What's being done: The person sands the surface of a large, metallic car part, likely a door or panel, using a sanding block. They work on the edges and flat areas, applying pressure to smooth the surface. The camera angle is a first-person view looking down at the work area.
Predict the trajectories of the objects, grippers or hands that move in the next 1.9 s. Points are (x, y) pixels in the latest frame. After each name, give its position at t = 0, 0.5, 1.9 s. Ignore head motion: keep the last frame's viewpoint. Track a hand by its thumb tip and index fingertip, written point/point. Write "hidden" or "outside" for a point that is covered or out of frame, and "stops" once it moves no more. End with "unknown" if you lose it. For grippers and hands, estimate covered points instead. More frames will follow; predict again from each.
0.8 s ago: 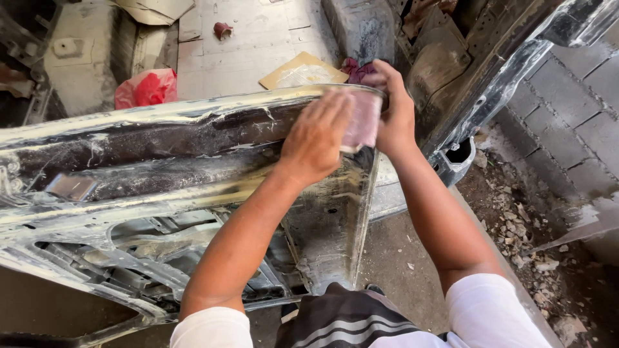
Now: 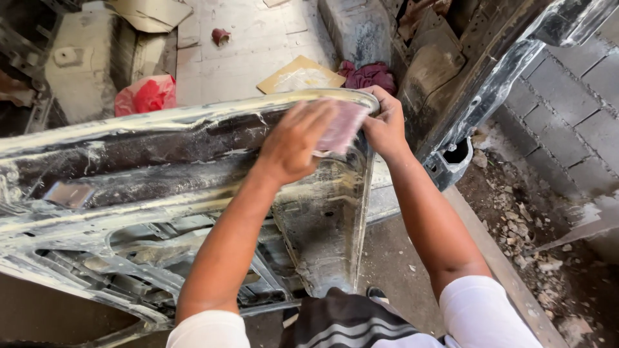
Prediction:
pink sandpaper sheet: (339, 125) (347, 109) (357, 116)
left hand: (318, 145)/(334, 107) (328, 135)/(336, 106) (338, 135)/(348, 103)

